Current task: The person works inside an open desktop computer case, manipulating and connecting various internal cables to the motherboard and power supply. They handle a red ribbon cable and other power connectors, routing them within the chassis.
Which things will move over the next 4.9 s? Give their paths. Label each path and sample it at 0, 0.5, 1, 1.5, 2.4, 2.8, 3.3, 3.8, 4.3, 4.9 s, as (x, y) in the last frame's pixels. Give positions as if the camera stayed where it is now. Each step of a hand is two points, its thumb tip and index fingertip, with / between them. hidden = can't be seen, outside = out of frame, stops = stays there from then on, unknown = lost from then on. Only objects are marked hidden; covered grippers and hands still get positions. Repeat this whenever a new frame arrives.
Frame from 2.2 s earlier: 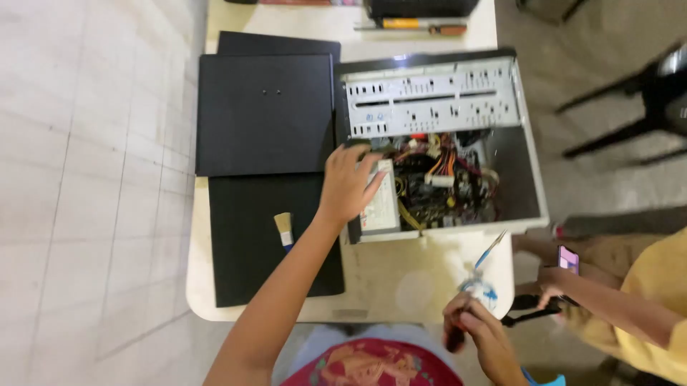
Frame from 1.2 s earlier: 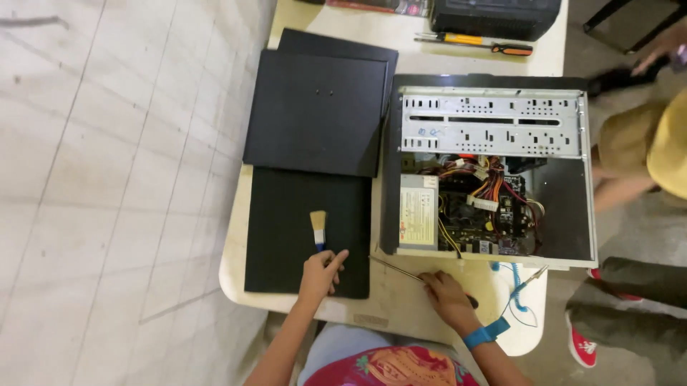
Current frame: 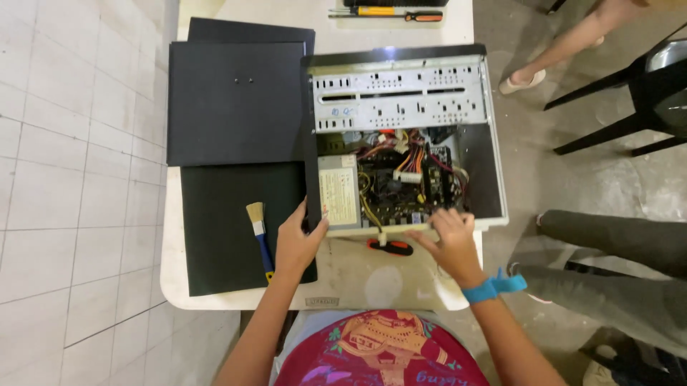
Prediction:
yellow and black power cable with small white plug: (370, 214) (370, 214) (403, 196) (391, 170) (373, 173) (372, 206) (371, 212) (367, 209) (367, 216) (365, 217)
left hand: (330, 216)/(308, 197) (358, 218)/(358, 183) (348, 177)/(353, 150) (330, 171)/(331, 153) (330, 170)/(325, 147) (330, 170)/(324, 147) (331, 171)/(325, 150) (332, 172)/(328, 152) stops
right hand: (408, 235)/(429, 230) (373, 250)/(390, 228) (431, 212)/(429, 203) (411, 182)/(406, 180) (388, 196)/(383, 187) (384, 217)/(383, 211) (376, 217)/(380, 214) (376, 217)/(375, 219) stops

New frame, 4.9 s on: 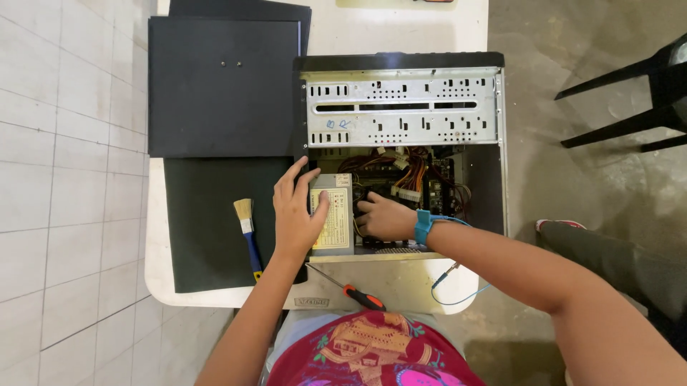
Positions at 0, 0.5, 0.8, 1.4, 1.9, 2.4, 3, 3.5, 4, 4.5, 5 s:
multicolored cable with wide white 24-pin connector: (407, 190) (407, 190) (407, 190) (407, 190) (407, 190) (407, 190) (407, 190) (413, 186) (360, 189) (372, 227) (405, 207)
left hand: (322, 193)/(320, 173) (322, 194)/(322, 173) (323, 195)/(322, 174) (321, 194)/(321, 175) (320, 194)/(320, 174) (320, 193)/(320, 173) (351, 192)/(363, 178) (433, 181)/(401, 175) (368, 195)/(361, 192) (377, 237)/(370, 221) (402, 213)/(399, 191)
right hand: (370, 229)/(370, 231) (371, 225)/(368, 228) (369, 224)/(368, 226) (371, 228)/(368, 230) (371, 228)/(370, 231) (372, 236)/(366, 229) (449, 214)/(447, 210) (456, 210)/(458, 211) (450, 210)/(450, 210) (397, 150)/(424, 141) (402, 153)/(412, 158)

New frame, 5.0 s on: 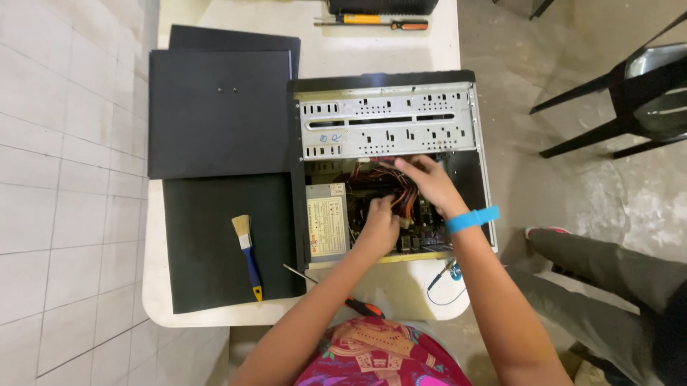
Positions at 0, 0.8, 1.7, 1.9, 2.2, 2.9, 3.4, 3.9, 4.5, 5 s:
multicolored cable with wide white 24-pin connector: (399, 212) (394, 215) (395, 190) (399, 196) (410, 225) (412, 231) (404, 232) (403, 231) (403, 227) (405, 225)
drive power cable bundle with red tags: (384, 165) (370, 180) (334, 154) (332, 149) (375, 164) stops
left hand: (397, 218)/(393, 198) (349, 206)/(348, 194) (310, 180)/(309, 169) (315, 178)/(319, 164) (384, 218)/(393, 207) (393, 219)/(399, 214) (393, 233)/(393, 222) stops
right hand: (393, 161)/(402, 166) (420, 209)/(422, 207) (395, 191)/(391, 175) (400, 190)/(394, 185) (410, 221)/(401, 211) (409, 227)/(402, 212) (402, 232)/(400, 212) (404, 229)/(403, 214) (398, 224)/(405, 213) (400, 221)/(409, 212)

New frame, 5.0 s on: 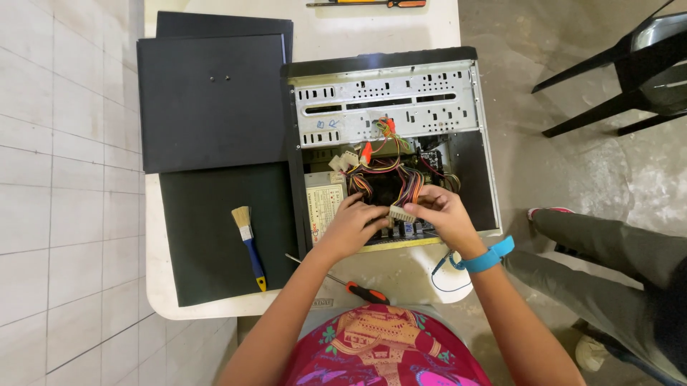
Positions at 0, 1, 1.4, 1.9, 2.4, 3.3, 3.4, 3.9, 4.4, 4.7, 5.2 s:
multicolored cable with wide white 24-pin connector: (404, 211) (401, 216) (398, 217) (400, 224) (406, 212) (404, 208) (403, 208) (401, 212) (401, 217) (402, 222) (417, 225)
drive power cable bundle with red tags: (368, 150) (368, 150) (368, 150) (368, 150) (368, 150) (368, 150) (368, 150) (368, 150) (368, 150) (368, 150) (404, 160)
left hand: (391, 220)/(391, 213) (389, 221)/(389, 209) (385, 220)/(387, 207) (387, 226)/(387, 214) (388, 215)/(387, 205) (389, 214)/(389, 203) (390, 214)/(389, 203) (390, 215)/(387, 202) (391, 223)/(388, 207) (389, 225)/(389, 212) (394, 197)/(392, 148)
right hand: (398, 208)/(407, 198) (393, 215)/(401, 205) (387, 213)/(393, 210) (390, 218)/(393, 217) (395, 207)/(395, 196) (401, 200)/(401, 192) (402, 201)/(402, 193) (393, 206)/(393, 195) (397, 213)/(394, 204) (394, 221)/(390, 210) (414, 224)/(411, 222)

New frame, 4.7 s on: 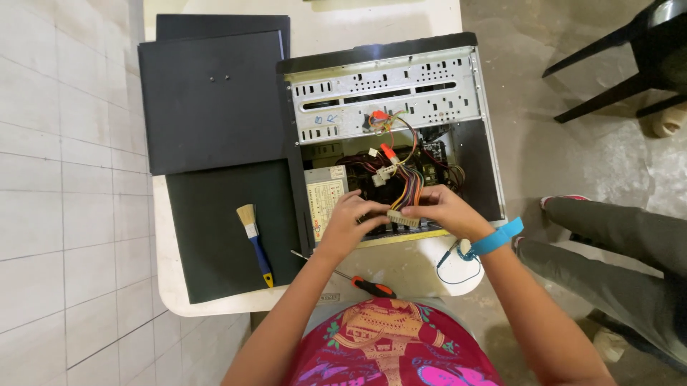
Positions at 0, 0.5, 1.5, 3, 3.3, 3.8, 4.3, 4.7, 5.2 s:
multicolored cable with wide white 24-pin connector: (404, 214) (419, 217) (395, 148) (396, 150) (394, 149) (387, 146) (391, 148) (389, 150) (394, 144)
drive power cable bundle with red tags: (389, 152) (399, 149) (304, 135) stops
left hand: (391, 218)/(391, 205) (396, 190)/(393, 140) (326, 157)/(311, 154) stops
right hand: (395, 214)/(392, 203) (416, 217)/(413, 215) (394, 153)/(393, 149) (395, 153)/(390, 150) (394, 155)/(392, 148) (395, 160)/(398, 168) (396, 156)/(398, 160) (392, 150)/(393, 152) (401, 159)/(396, 152)

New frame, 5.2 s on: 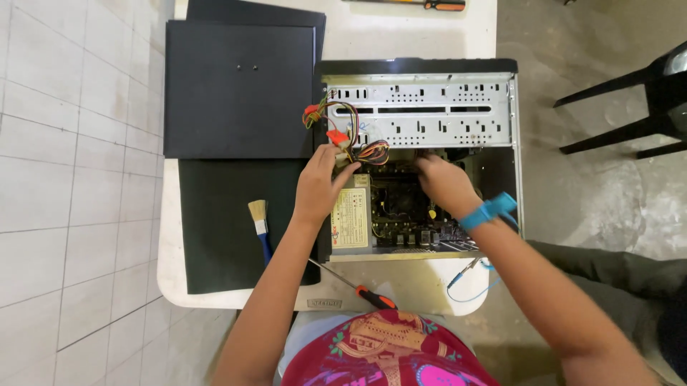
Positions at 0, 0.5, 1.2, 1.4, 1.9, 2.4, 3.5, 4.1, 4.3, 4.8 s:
drive power cable bundle with red tags: (338, 138) (350, 150) (425, 204) (429, 197) (442, 214) (440, 227) (411, 189) (415, 196) (415, 197) (430, 195)
left hand: (359, 162)/(343, 156) (364, 177)/(350, 166) (407, 211)/(403, 209) (430, 229)/(420, 197) (439, 220)/(430, 203) (432, 228)/(426, 222) (412, 175)/(421, 167) (402, 173)/(408, 163) (399, 175)/(410, 170) (427, 178)/(437, 177)
right hand: (423, 174)/(419, 166) (437, 207)/(435, 199) (454, 203)/(447, 184) (461, 211)/(456, 202) (444, 239)/(457, 215) (484, 226)/(478, 209) (446, 181)/(441, 180) (447, 174)/(442, 175) (449, 173)/(444, 174) (463, 166)/(455, 174)

